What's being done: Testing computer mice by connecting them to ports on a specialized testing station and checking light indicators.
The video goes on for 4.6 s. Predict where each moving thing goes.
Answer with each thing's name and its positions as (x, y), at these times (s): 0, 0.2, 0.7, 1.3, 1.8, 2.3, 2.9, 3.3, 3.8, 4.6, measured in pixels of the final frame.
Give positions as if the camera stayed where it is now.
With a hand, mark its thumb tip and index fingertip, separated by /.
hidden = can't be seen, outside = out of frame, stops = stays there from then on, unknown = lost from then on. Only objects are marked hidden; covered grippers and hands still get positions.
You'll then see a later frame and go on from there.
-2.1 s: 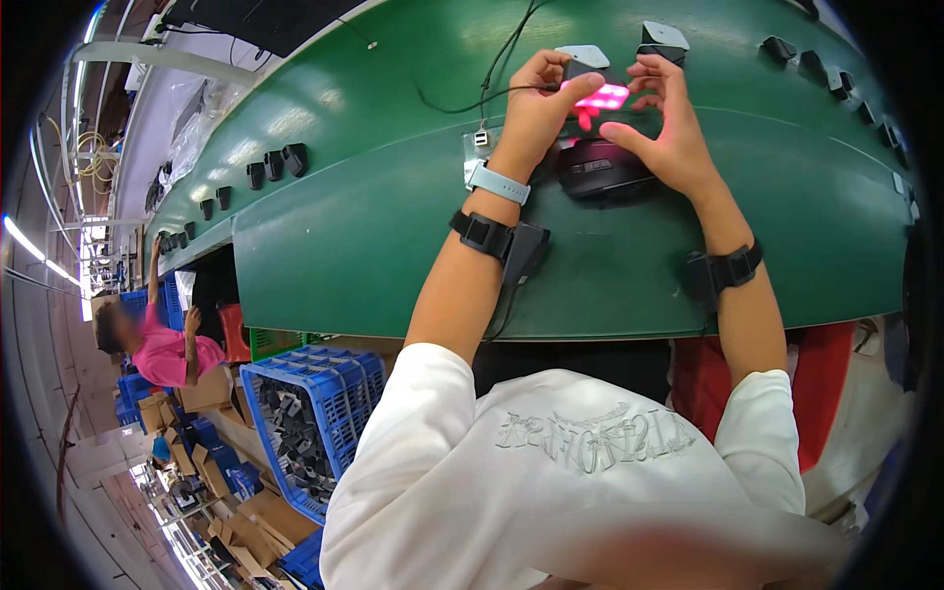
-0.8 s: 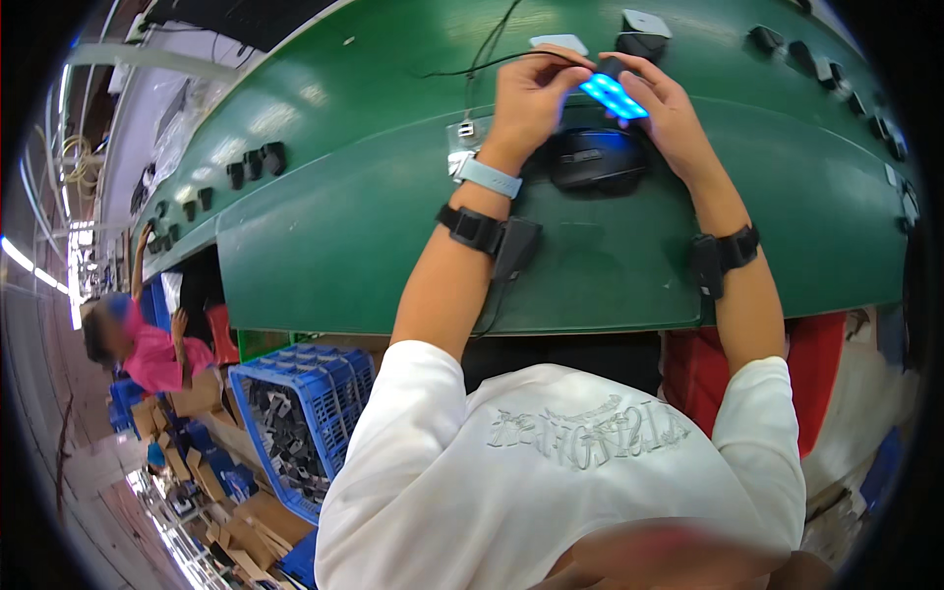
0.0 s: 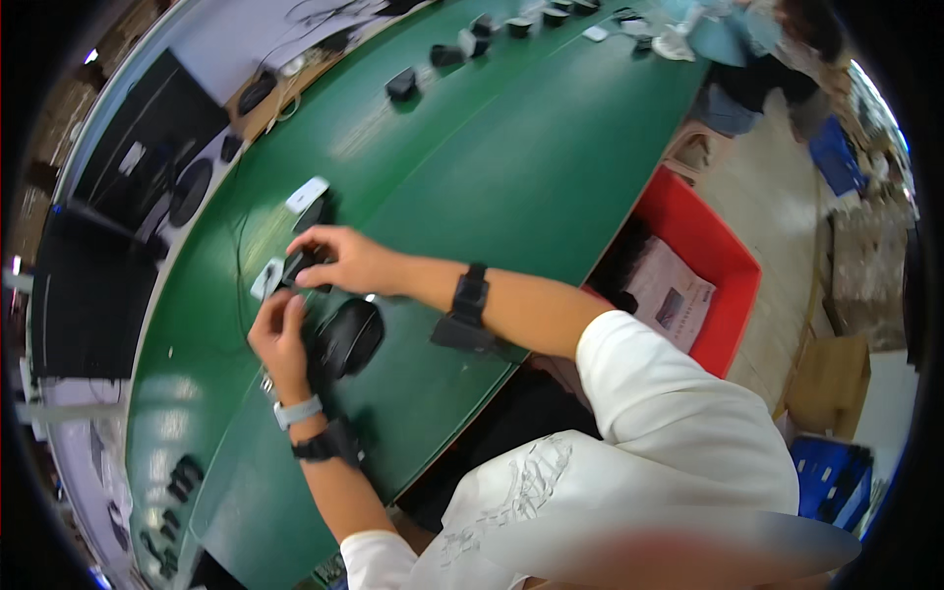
black mouse charging dock with light-up base: (304, 267) (284, 295) (285, 285) (296, 272) (287, 279) (187, 463) (193, 453) (187, 460) stops
black mouse charging dock with light-up base: (268, 279) (268, 279) (268, 279) (268, 279) (268, 279) (268, 279) (268, 279) (254, 310) (210, 372) (234, 373)
thin black USB cable: hidden hidden hidden (202, 349) (202, 349) (202, 349) (202, 349) (202, 349) (202, 349) (221, 391)
left hand: (302, 298)/(290, 292) (332, 280)/(293, 264) (323, 269)/(299, 253) (298, 292)/(280, 271) (290, 293)/(253, 270) (194, 455)/(180, 447) (204, 438)/(201, 458) (264, 297)/(226, 276) (211, 342)/(209, 310) (273, 348)/(232, 321)
right hand: (303, 282)/(292, 255) (313, 281)/(294, 245) (320, 249)/(301, 218) (306, 289)/(288, 249) (299, 299)/(286, 260) (288, 315)/(281, 297) (315, 292)/(309, 284) (323, 297)/(314, 288) (311, 296)/(303, 289) (304, 308)/(296, 301)

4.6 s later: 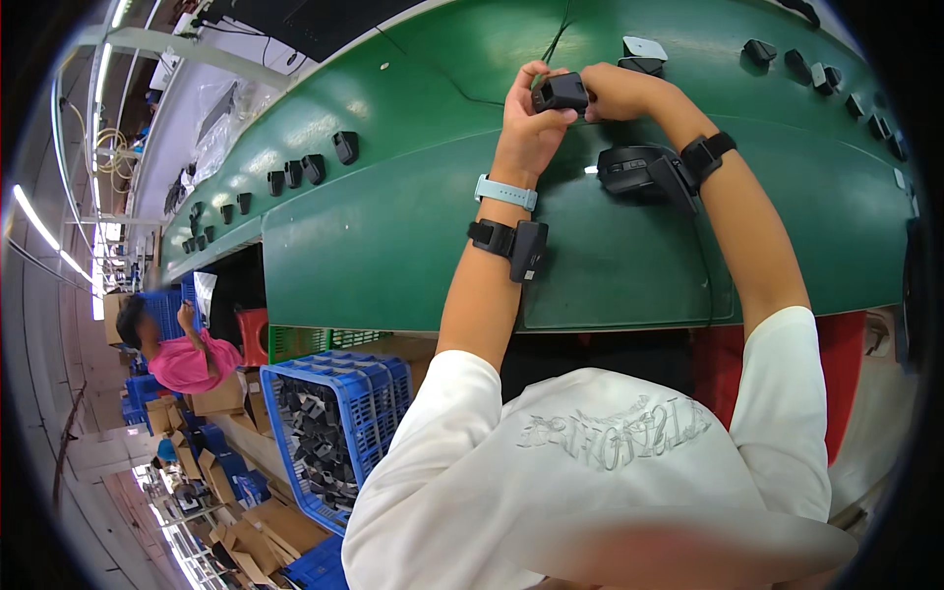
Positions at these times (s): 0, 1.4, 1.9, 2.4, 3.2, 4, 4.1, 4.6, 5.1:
black mouse charging dock with light-up base: (561, 94) (624, 112) (607, 114) (609, 115) (610, 117) (588, 76) (610, 89) (610, 98) (622, 95)
black wireless mouse: (637, 171) (637, 171) (637, 171) (637, 171) (637, 171) (660, 84) (659, 82) (633, 85) (638, 88)
thin black USB cable: (487, 103) (644, 17) (652, 37) (638, 34) (625, 40) (668, 53) stops
left hand: (571, 117)/(547, 66) (600, 125)/(582, 83) (619, 141)/(610, 106) (608, 141)/(607, 111) (604, 142)/(603, 115) (575, 86)/(575, 61) (602, 101)/(587, 66) (614, 123)/(602, 88) (611, 115)/(609, 81)
right hand: (596, 118)/(591, 107) (628, 88)/(622, 79) (643, 106)/(638, 96) (636, 109)/(638, 98) (631, 116)/(635, 102) (683, 96)/(657, 65) (677, 94)/(654, 60) (641, 118)/(651, 63) (647, 129)/(661, 71)

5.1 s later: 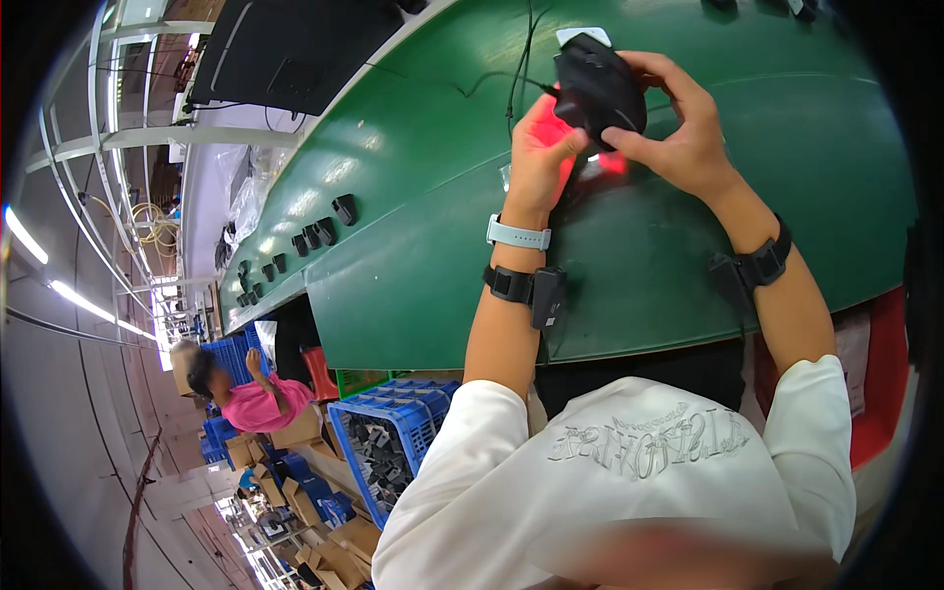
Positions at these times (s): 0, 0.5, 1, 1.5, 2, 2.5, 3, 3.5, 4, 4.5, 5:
black mouse charging dock with light-up base: (572, 112) (567, 108) (610, 124) (609, 122) (609, 125) (604, 121) (570, 95) (585, 54) (401, 176) (356, 212) (356, 212)
black mouse charging dock with light-up base: (583, 34) (583, 34) (583, 34) (583, 34) (583, 34) (583, 34) (583, 34) (583, 34) (583, 34) (583, 34) (546, 48)
black wireless mouse: (600, 88) (632, 185) stops
thin black USB cable: (490, 74) (490, 74) (490, 74) (490, 74) (490, 74) (570, 42) outside (453, 78) (493, 60) (495, 67) (501, 75)
left hand: (586, 124)/(575, 84) (592, 118)/(558, 82) (626, 141)/(609, 95) (626, 138)/(605, 95) (629, 139)/(604, 96) (613, 119)/(607, 106) (567, 92)/(561, 80) (572, 77)/(571, 70) (662, 120)/(660, 106) (573, 103)/(573, 105) (564, 103)/(564, 105)
right hand: (624, 132)/(621, 59) (643, 155)/(617, 120) (619, 117)/(599, 96) (622, 116)/(601, 93) (623, 116)/(602, 92) (633, 89)/(621, 80) (693, 34)/(691, 41) (589, 61)/(572, 11) (395, 188)/(395, 164) (600, 65)/(610, 47) (568, 44)/(547, 29)

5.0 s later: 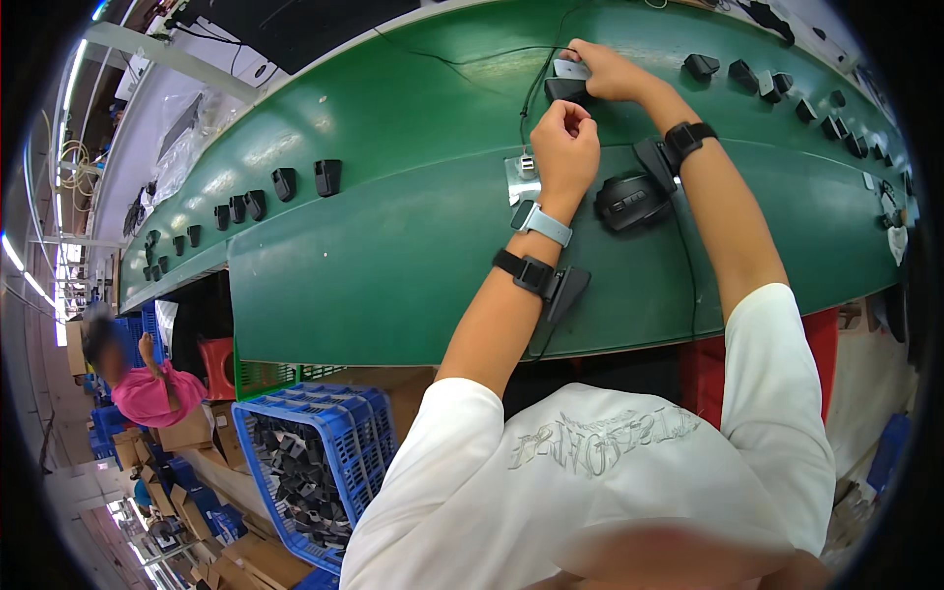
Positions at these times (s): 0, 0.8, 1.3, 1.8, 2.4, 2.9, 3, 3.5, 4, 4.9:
black mouse charging dock with light-up base: (571, 69) (622, 116) (625, 126) (620, 129) (582, 99) (600, 104) (618, 105) (637, 112) (614, 114) (565, 97)
black wireless mouse: (631, 202) (631, 202) (631, 202) (631, 202) (637, 191) (666, 104) (667, 109) (665, 98) (648, 95) (640, 162)
thin black USB cable: (537, 77) (617, 55) (664, 68) (608, 71) hidden hidden hidden (595, 117) stops
left hand: (588, 119)/(587, 120) (629, 129)/(608, 93) (626, 148)/(621, 104) (623, 148)/(619, 108) (565, 92)/(582, 80) (601, 92)/(590, 64) (631, 118)/(597, 78) (629, 124)/(605, 89) (591, 129)/(573, 98) (576, 106)/(548, 80)
right hand: (592, 72)/(578, 53) (672, 90)/(649, 89) (651, 111)/(644, 104) (636, 118)/(635, 113) (665, 212)/(621, 154) (683, 104)/(658, 82) (675, 110)/(659, 71) (662, 124)/(663, 70) (628, 137)/(633, 81) (662, 185)/(628, 138)

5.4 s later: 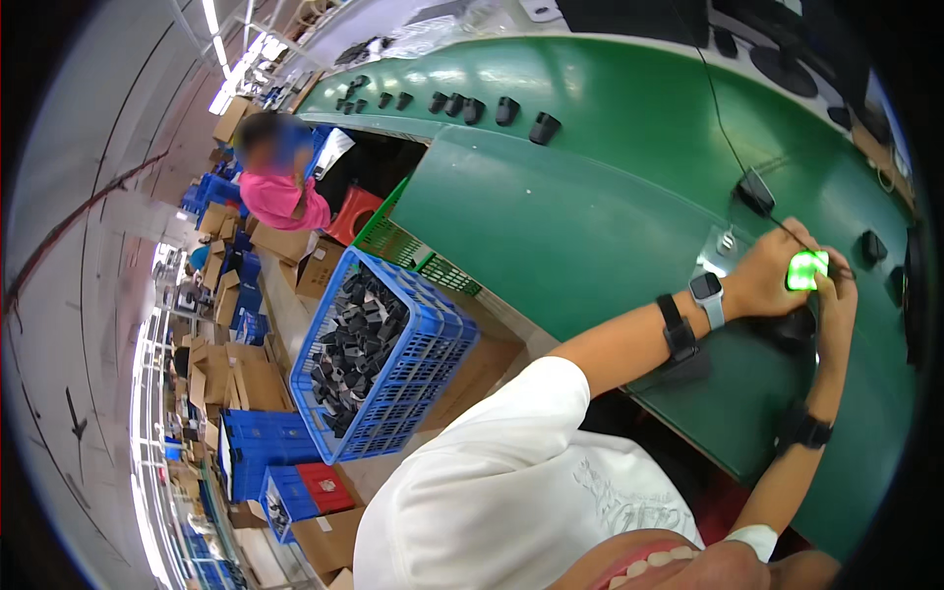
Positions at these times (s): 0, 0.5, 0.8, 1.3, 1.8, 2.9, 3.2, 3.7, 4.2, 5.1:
black mouse charging dock with light-up base: (807, 270) (811, 277) (812, 275) (814, 267) (811, 275) (607, 145) stops
black mouse charging dock with light-up base: (755, 192) (755, 192) (755, 192) (755, 192) (755, 192) (772, 186) (797, 238) (802, 261) (796, 256) (803, 248)
black wireless mouse: (792, 327) (792, 327) (792, 327) (792, 327) (792, 327) (792, 327) (792, 327) (792, 327) (792, 327) (836, 246)
thin black USB cable: (770, 217) (770, 217) (770, 217) (770, 217) (793, 238) (796, 239) (842, 250) (831, 205) (808, 203) (752, 190)
left hand: (807, 288)/(814, 256) (798, 288)/(809, 251) (795, 285)/(805, 251) (794, 276)/(802, 238) (794, 290)/(806, 253) (770, 191)/(763, 183) (790, 215)/(790, 208) (793, 264)/(806, 249) (794, 253)/(799, 241) (800, 257)/(802, 215)
right hand: (819, 271)/(820, 245) (807, 272)/(808, 245) (803, 270)/(806, 244) (809, 265)/(811, 242) (842, 258)/(836, 273) (837, 253)/(832, 244) (827, 253)/(821, 265) (828, 248)/(824, 270) (807, 257)/(811, 261) (837, 267)/(843, 234)

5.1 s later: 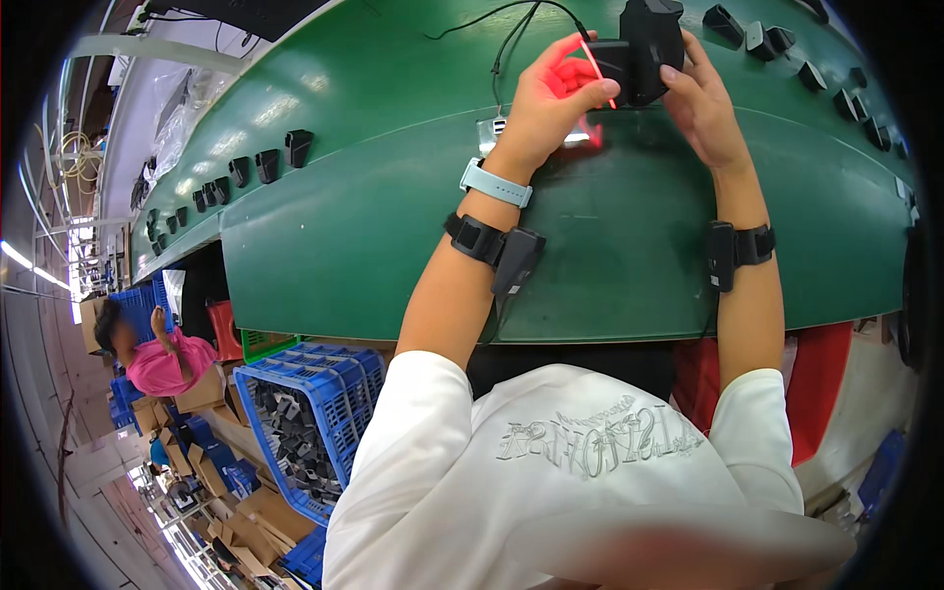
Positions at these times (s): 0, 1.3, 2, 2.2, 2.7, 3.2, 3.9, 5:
black mouse charging dock with light-up base: (608, 72) (589, 86) (584, 87) (553, 52) (605, 89) (616, 100) stops
black wireless mouse: (651, 44) (621, 61) (620, 62) (649, 82) (631, 172) stops
thin black USB cable: (516, 3) (516, 3) (516, 3) (516, 3) (516, 3) (516, 3) (516, 3) (589, 67)
left hand: (610, 84)/(589, 39) (608, 112)/(604, 84) (611, 110)/(607, 73) (573, 62)/(546, 27) (620, 105)/(604, 50) (631, 116)/(633, 63) (638, 117)/(639, 63) (635, 117)/(629, 67)
right hand: (669, 66)/(655, 28) (620, 102)/(644, 32) (622, 103)/(643, 32) (662, 116)/(648, 52) (629, 91)/(616, 55) (621, 94)/(606, 67) (624, 93)/(608, 67) (627, 87)/(631, 72)

